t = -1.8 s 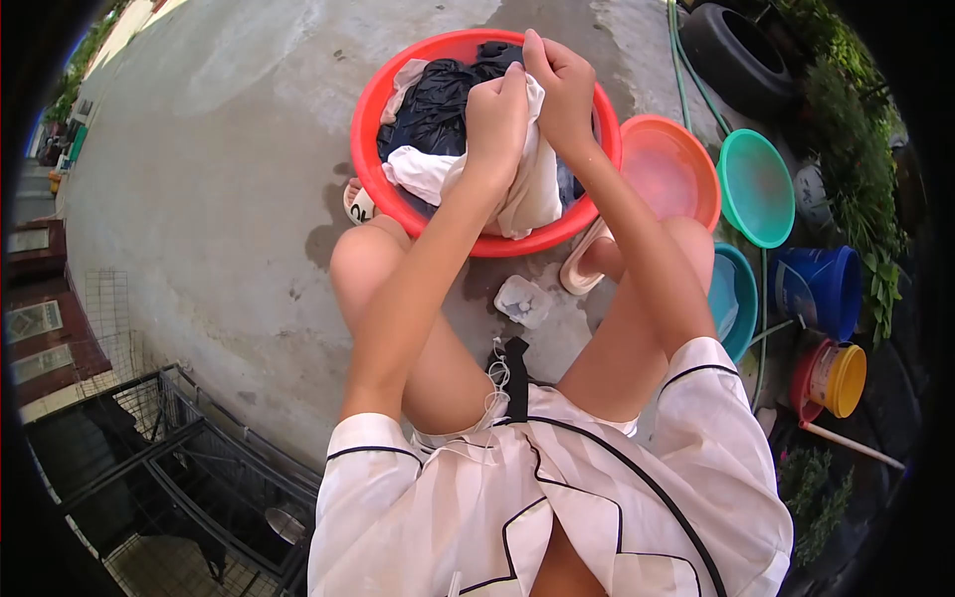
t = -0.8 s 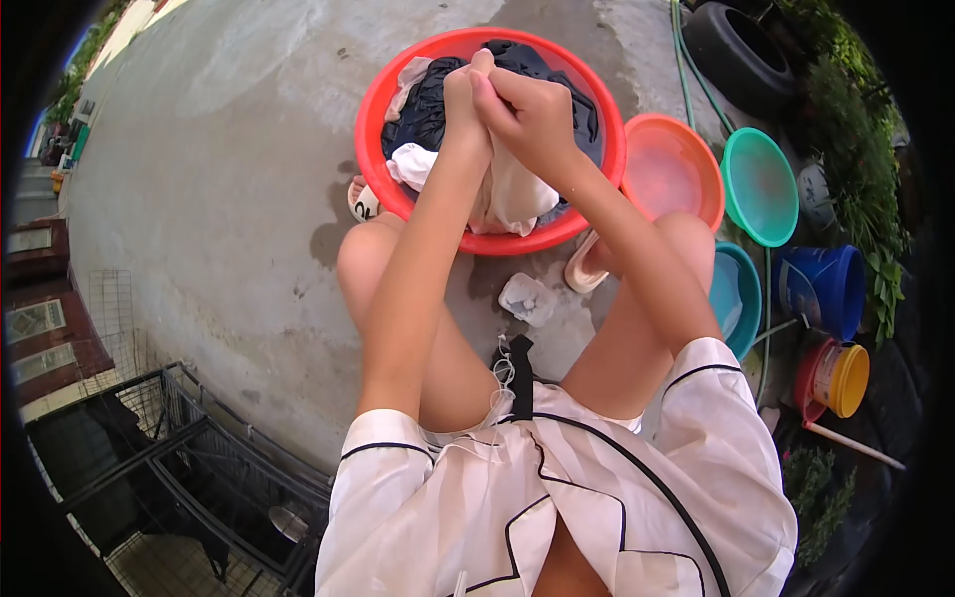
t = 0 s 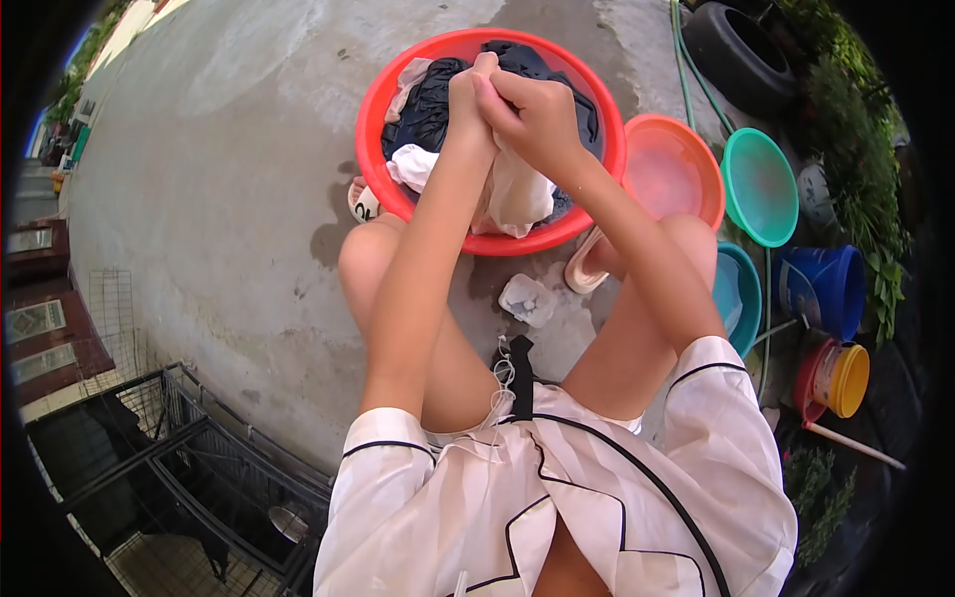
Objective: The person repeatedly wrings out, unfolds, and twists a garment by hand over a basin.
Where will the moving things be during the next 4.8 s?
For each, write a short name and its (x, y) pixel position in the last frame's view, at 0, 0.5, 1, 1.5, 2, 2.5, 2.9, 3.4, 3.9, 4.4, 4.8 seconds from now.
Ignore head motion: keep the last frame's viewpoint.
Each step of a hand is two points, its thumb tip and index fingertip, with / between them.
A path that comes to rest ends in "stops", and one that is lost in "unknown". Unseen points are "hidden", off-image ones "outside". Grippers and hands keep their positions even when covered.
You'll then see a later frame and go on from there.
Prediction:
white garment: (515, 184) (539, 175) (523, 187) (514, 189) (531, 172) (532, 173) (535, 173) (514, 186) (508, 186) (528, 171) (536, 176)
left hand: (489, 54)/(504, 75) (525, 68)/(545, 85) (498, 57)/(514, 78) (488, 59)/(507, 79) (515, 62)/(533, 86) (505, 55)/(526, 76) (517, 60)/(534, 83) (489, 47)/(507, 76) (488, 47)/(503, 80) (502, 54)/(522, 91) (515, 67)/(536, 93)
right hand: (478, 85)/(505, 108) (528, 35)/(535, 64) (496, 77)/(516, 99) (480, 82)/(505, 103) (517, 38)/(532, 70) (515, 43)/(526, 72) (525, 44)/(537, 76) (484, 85)/(508, 109) (480, 84)/(503, 108) (516, 40)/(527, 75) (527, 40)/(530, 73)

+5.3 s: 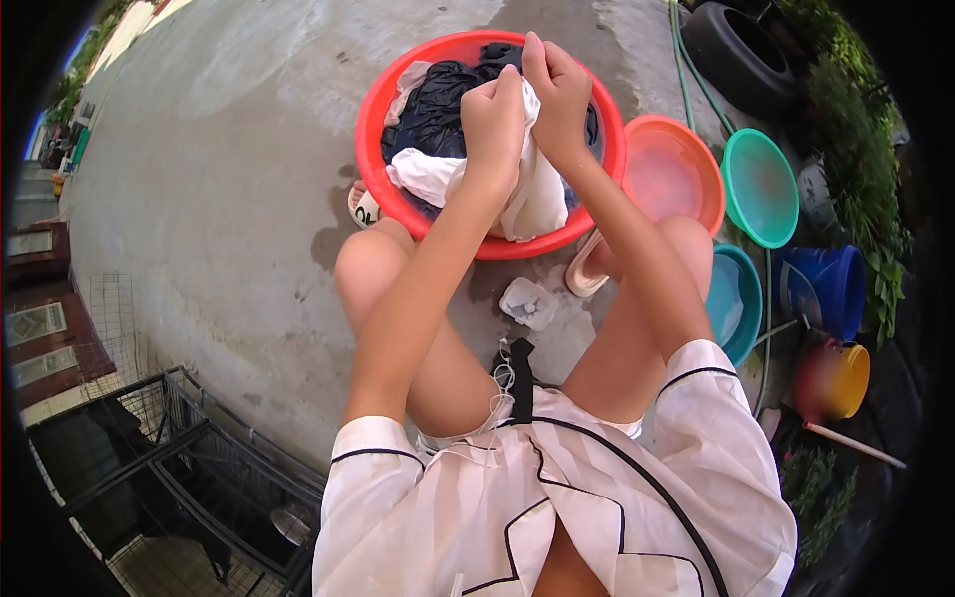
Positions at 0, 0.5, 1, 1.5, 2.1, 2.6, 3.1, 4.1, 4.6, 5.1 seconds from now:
white garment: (536, 182) (519, 183) (497, 194) (523, 182) (517, 196) (530, 189) (544, 198) (522, 184) (502, 152) (461, 162)
left hand: (509, 70)/(524, 102) (485, 57)/(504, 88) (461, 55)/(475, 87) (501, 63)/(519, 98) (490, 62)/(502, 83) (505, 67)/(523, 106) (551, 77)/(551, 113) (515, 55)/(517, 90) (448, 22)/(449, 57) (418, 26)/(416, 56)
right hand: (529, 39)/(532, 75) (501, 67)/(512, 98) (486, 95)/(493, 122) (517, 50)/(518, 84) (485, 87)/(507, 110) (510, 62)/(522, 94) (556, 54)/(542, 83) (529, 75)/(514, 86) (507, 69)/(503, 88) (491, 199)/(480, 175)

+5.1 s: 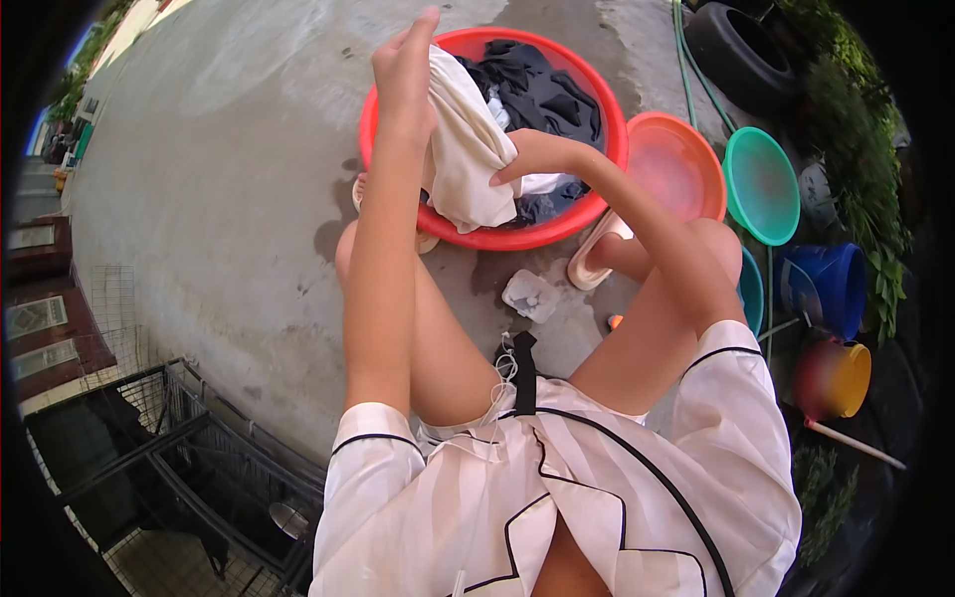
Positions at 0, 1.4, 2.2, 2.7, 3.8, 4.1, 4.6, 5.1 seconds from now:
white garment: (467, 146) (519, 91) (526, 122) (497, 164) (499, 150) (530, 131) (512, 151) (496, 161)
left hand: (428, 14)/(426, 43) (464, 6)/(488, 9) (505, 41)/(524, 57) (472, 39)/(481, 54) (460, 30)/(474, 45) (515, 50)/(531, 59) (478, 38)/(499, 47) (451, 33)/(476, 40)
right hand: (495, 185)/(485, 163) (572, 29)/(576, 19) (522, 16)/(521, 44) (472, 89)/(491, 102) (477, 64)/(491, 82) (524, 30)/(530, 54) (494, 54)/(508, 68) (467, 70)/(478, 80)

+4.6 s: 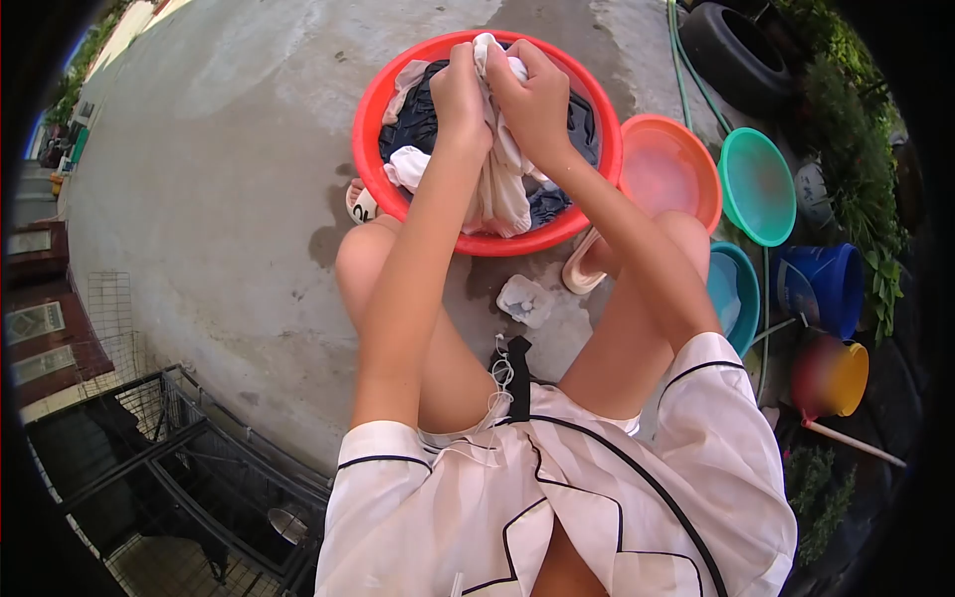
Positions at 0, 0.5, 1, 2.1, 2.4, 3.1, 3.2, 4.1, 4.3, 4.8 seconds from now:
white garment: (503, 161) (487, 172) (521, 142) (496, 174) (510, 143) (506, 127) (508, 129) (496, 135) (502, 138) (483, 126)
left hand: (468, 46)/(489, 54) (440, 40)/(466, 47) (500, 54)/(518, 62) (475, 50)/(490, 57) (522, 43)/(544, 65) (466, 19)/(494, 28) (463, 18)/(491, 28) (511, 44)/(519, 52) (522, 56)/(529, 62) (442, 21)/(472, 29)
right hand: (483, 62)/(499, 76) (456, 79)/(468, 89) (514, 37)/(513, 57) (485, 73)/(495, 93) (547, 24)/(539, 51) (527, 76)/(516, 75) (528, 97)/(516, 85) (531, 90)/(510, 64) (524, 126)/(505, 94) (525, 145)/(523, 140)

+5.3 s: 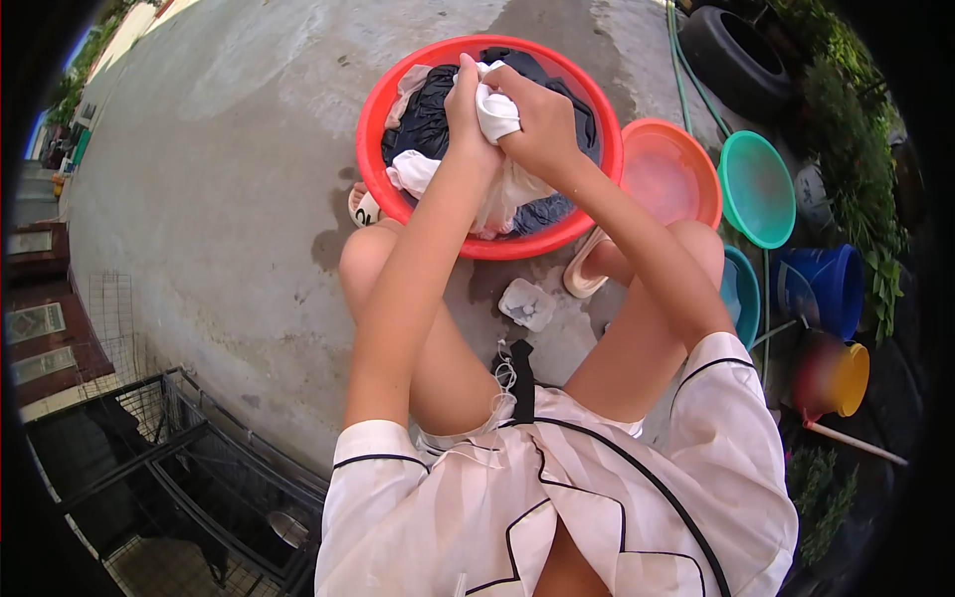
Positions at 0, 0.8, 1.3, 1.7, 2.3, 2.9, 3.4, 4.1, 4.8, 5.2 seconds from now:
white garment: (501, 157) (472, 134) (480, 121) (495, 136) (505, 138) (510, 139) (522, 138) (539, 142) (496, 143) (489, 144)
left hand: (462, 57)/(490, 70) (437, 62)/(469, 73) (445, 49)/(472, 65) (465, 48)/(496, 61) (470, 49)/(495, 59) (484, 56)/(504, 61) (491, 57)/(512, 66) (512, 65)/(537, 81) (474, 55)/(501, 65) (483, 57)/(500, 68)
right hand: (490, 105)/(489, 86) (460, 122)/(464, 96) (461, 88)/(467, 71) (485, 80)/(487, 63) (493, 56)/(505, 44) (494, 60)/(500, 42) (507, 58)/(511, 47) (519, 55)/(531, 52) (491, 98)/(494, 78) (481, 100)/(487, 79)

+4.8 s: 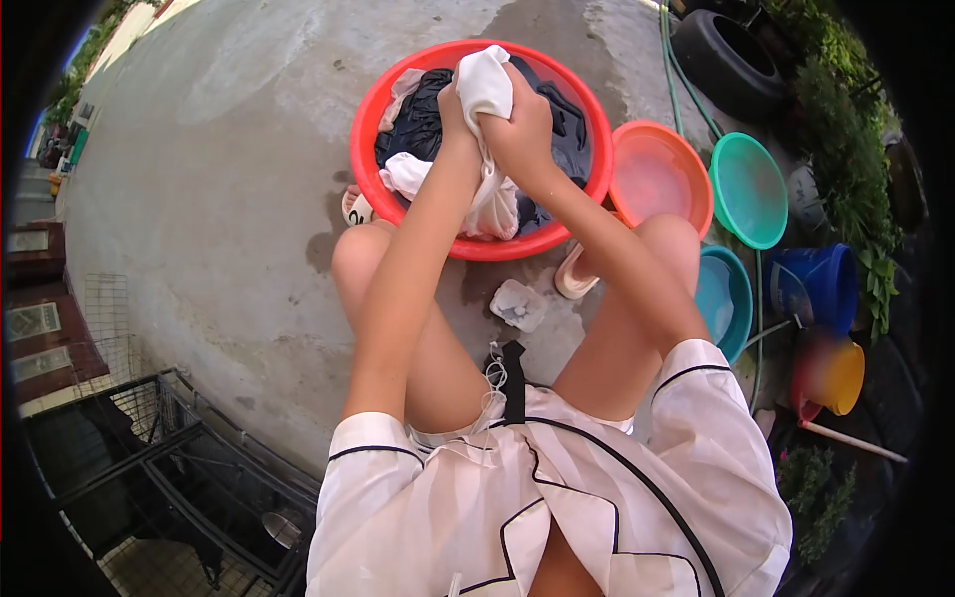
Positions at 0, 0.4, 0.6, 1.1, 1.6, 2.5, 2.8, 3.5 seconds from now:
white garment: (483, 142) (477, 143) (523, 136) (502, 144) (494, 151) (465, 140) (490, 152) (517, 141)
left hand: (463, 58)/(489, 67) (472, 60)/(489, 70) (491, 66)/(520, 84) (485, 62)/(502, 69) (467, 64)/(491, 66) (462, 71)/(482, 72) (472, 67)/(493, 70) (485, 63)/(504, 67)
right hand: (477, 98)/(481, 79) (468, 100)/(474, 80) (508, 58)/(510, 56) (490, 70)/(499, 62) (481, 83)/(488, 65) (455, 121)/(457, 93) (471, 86)/(487, 67) (497, 61)/(507, 56)

